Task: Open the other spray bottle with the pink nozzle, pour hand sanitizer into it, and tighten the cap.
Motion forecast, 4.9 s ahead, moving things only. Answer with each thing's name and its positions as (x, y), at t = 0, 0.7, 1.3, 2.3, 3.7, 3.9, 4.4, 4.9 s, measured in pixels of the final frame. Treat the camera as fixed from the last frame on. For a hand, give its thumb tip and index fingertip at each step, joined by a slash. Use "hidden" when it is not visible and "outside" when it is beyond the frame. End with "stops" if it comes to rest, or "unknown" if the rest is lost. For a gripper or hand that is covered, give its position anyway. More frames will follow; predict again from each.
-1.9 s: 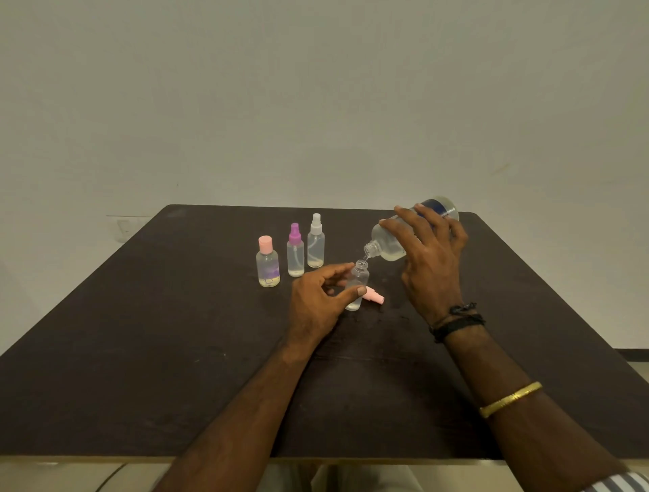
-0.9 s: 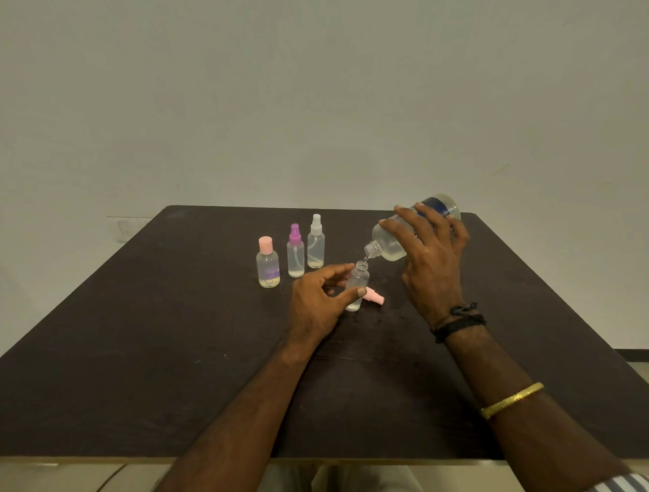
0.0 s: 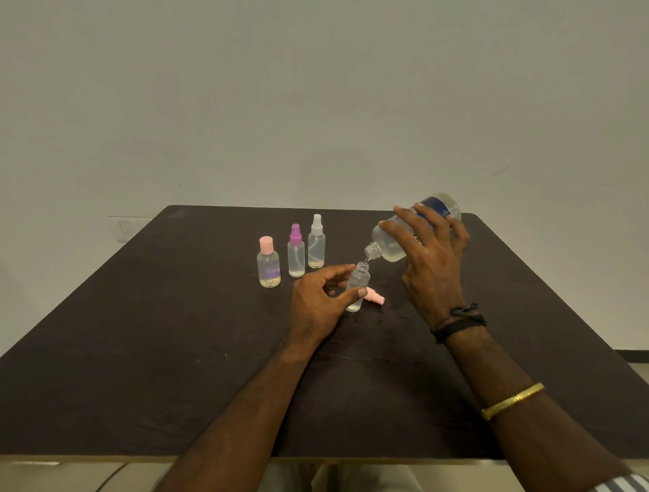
large clear hand sanitizer bottle: (413, 228) (412, 229) (411, 230) (398, 248) stops
pink spray nozzle with tube: (374, 296) (374, 296) (374, 296) (374, 296) (374, 296) (374, 296) (371, 293) (385, 254)
left hand: (364, 286)/(353, 262) (365, 286)/(355, 262) (365, 287)/(356, 262) (361, 281)/(349, 256) (358, 280)/(341, 257) stops
right hand: (422, 256)/(392, 222) (419, 253)/(391, 222) (419, 253)/(390, 224) (393, 263)/(397, 222) (388, 253)/(426, 220) (382, 256)/(391, 239) (365, 287)/(370, 277) (385, 257)/(383, 244)

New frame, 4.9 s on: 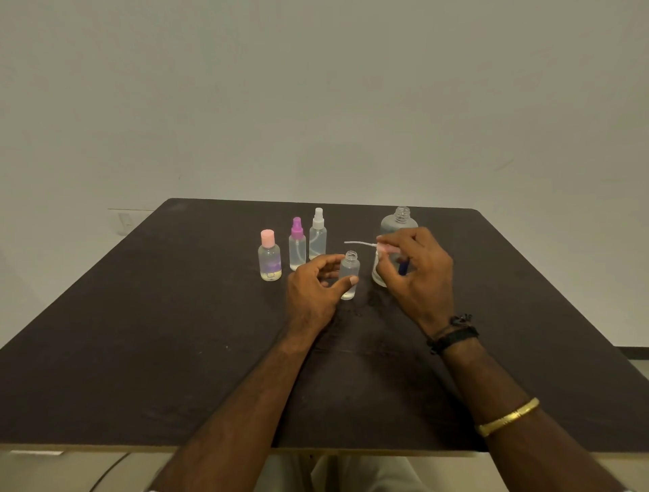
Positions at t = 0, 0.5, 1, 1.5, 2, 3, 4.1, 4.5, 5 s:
pink spray nozzle with tube: (386, 249) (389, 253) (363, 249) (357, 255) (359, 255) (356, 255) (354, 255) (353, 255) (346, 252)
right hand: (386, 252)/(384, 240) (391, 258)/(386, 245) (362, 255)/(363, 224) (356, 260)/(357, 250) (356, 261)/(353, 244) (344, 259)/(358, 251) (353, 259)/(354, 226) (346, 261)/(360, 236) (349, 264)/(363, 239)

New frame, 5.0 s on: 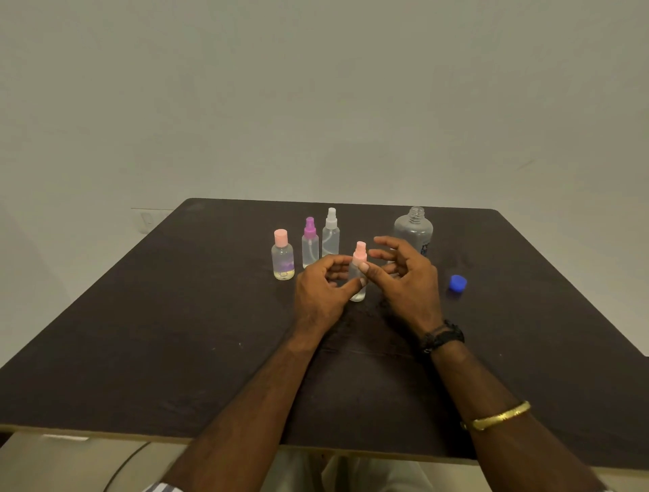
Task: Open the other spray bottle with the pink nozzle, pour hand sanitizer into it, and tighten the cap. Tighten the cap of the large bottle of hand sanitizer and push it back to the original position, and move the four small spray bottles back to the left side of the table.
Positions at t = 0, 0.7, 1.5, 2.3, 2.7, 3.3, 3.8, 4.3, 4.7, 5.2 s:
small clear spray bottle for pink nozzle: (358, 281) (293, 272) (260, 275) stops
pink spray nozzle with tube: (360, 252) (291, 244) (257, 247) stops
blue bottle cap: (457, 284) (457, 284) (457, 284) (457, 284) (457, 284) (457, 284) (457, 284) (459, 281) (460, 228) (428, 204)
left hand: (365, 277)/(350, 258) (302, 266)/(284, 251) (268, 269)/(247, 257) (265, 246)/(236, 228) (333, 248)/(314, 231) (422, 269)/(385, 238) (429, 271)/(382, 232) (423, 273)/(391, 242) (424, 271)/(396, 243) (427, 267)/(394, 241)
right hand: (362, 263)/(377, 238) (357, 271)/(365, 247) (358, 271)/(366, 247) (368, 258)/(376, 244) (389, 252)/(394, 242) (427, 259)/(433, 255) (452, 278)/(460, 261) (457, 279)/(462, 261) (455, 237)/(456, 215) (425, 211)/(432, 198)

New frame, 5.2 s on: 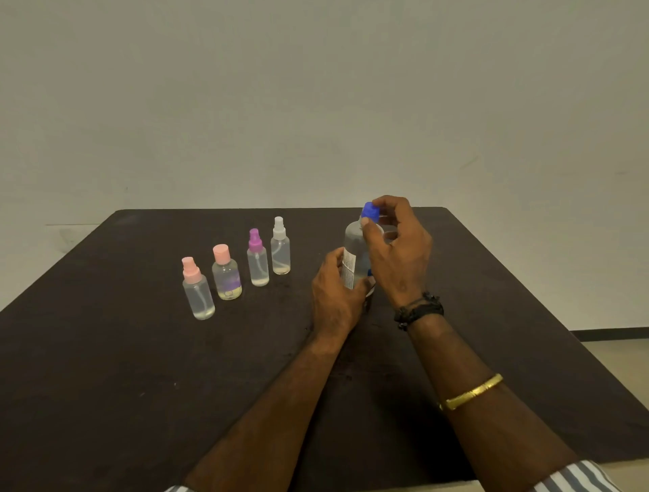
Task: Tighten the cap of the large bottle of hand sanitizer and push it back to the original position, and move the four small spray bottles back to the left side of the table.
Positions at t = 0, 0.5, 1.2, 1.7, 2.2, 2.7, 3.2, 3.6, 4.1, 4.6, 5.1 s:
large clear hand sanitizer bottle: (361, 252) (359, 253) (360, 252) (363, 250) (383, 251) stops
blue bottle cap: (370, 212) (365, 215) (366, 215) (368, 214) (390, 211) stops
left hand: (376, 274)/(343, 248) (375, 275)/(343, 251) (373, 272)/(345, 250) (358, 272)/(344, 249) (372, 273)/(346, 244) (364, 276)/(349, 245) (358, 265)/(342, 242) (330, 256)/(317, 233) (279, 264)/(259, 250) (247, 275)/(179, 262) (234, 288)/(182, 265)
right hand: (368, 218)/(374, 205) (371, 222)/(367, 203) (353, 231)/(383, 204) (349, 264)/(382, 227) (368, 260)/(403, 226) (368, 261)/(406, 229) (370, 254)/(406, 228) (342, 252)/(362, 227) (282, 260)/(311, 222) (247, 272)/(273, 233) (256, 275)/(296, 232)

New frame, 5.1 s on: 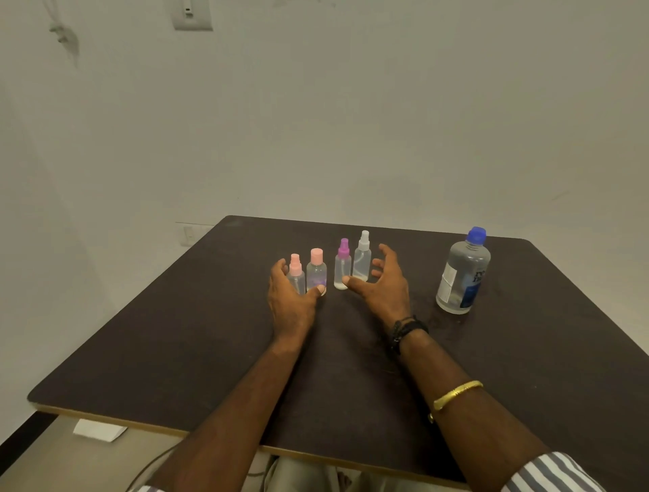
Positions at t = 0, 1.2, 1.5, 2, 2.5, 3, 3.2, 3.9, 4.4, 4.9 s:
small clear spray bottle for pink nozzle: (297, 284) (300, 276) (301, 276) (302, 274) (304, 249) (296, 224) (295, 222) (300, 222) (303, 219) (304, 215)
pink spray nozzle with tube: (295, 265) (300, 256) (302, 255) (301, 253) (305, 228) (297, 205) (296, 203) (300, 205) (303, 202) (304, 199)
small bottle with pink cap and purple label: (316, 274) (318, 272) (319, 271) (320, 269) (322, 245) (312, 221) (310, 219) (313, 219) (316, 215) (317, 214)
small spray bottle with purple nozzle: (343, 268) (339, 268) (337, 271) (337, 268) (338, 244) (326, 222) (324, 219) (325, 217) stops
small spray bottle with white nozzle: (362, 260) (356, 269) (354, 272) (355, 270) (354, 248) (341, 225) (338, 221) (339, 219) (339, 217) (341, 214)
left hand: (323, 287)/(285, 261) (321, 278)/(306, 260) (324, 277)/(309, 260) (322, 275)/(308, 258) (323, 249)/(312, 237) (314, 224)/(304, 213) stops
right hand: (344, 278)/(381, 245) (350, 280)/(350, 260) (342, 282)/(345, 263) (340, 278)/(342, 262) (339, 255)/(344, 241) (327, 230)/(335, 215) (325, 226)/(332, 213) (325, 223)/(340, 212) (326, 221)/(345, 220) (328, 218)/(347, 217)

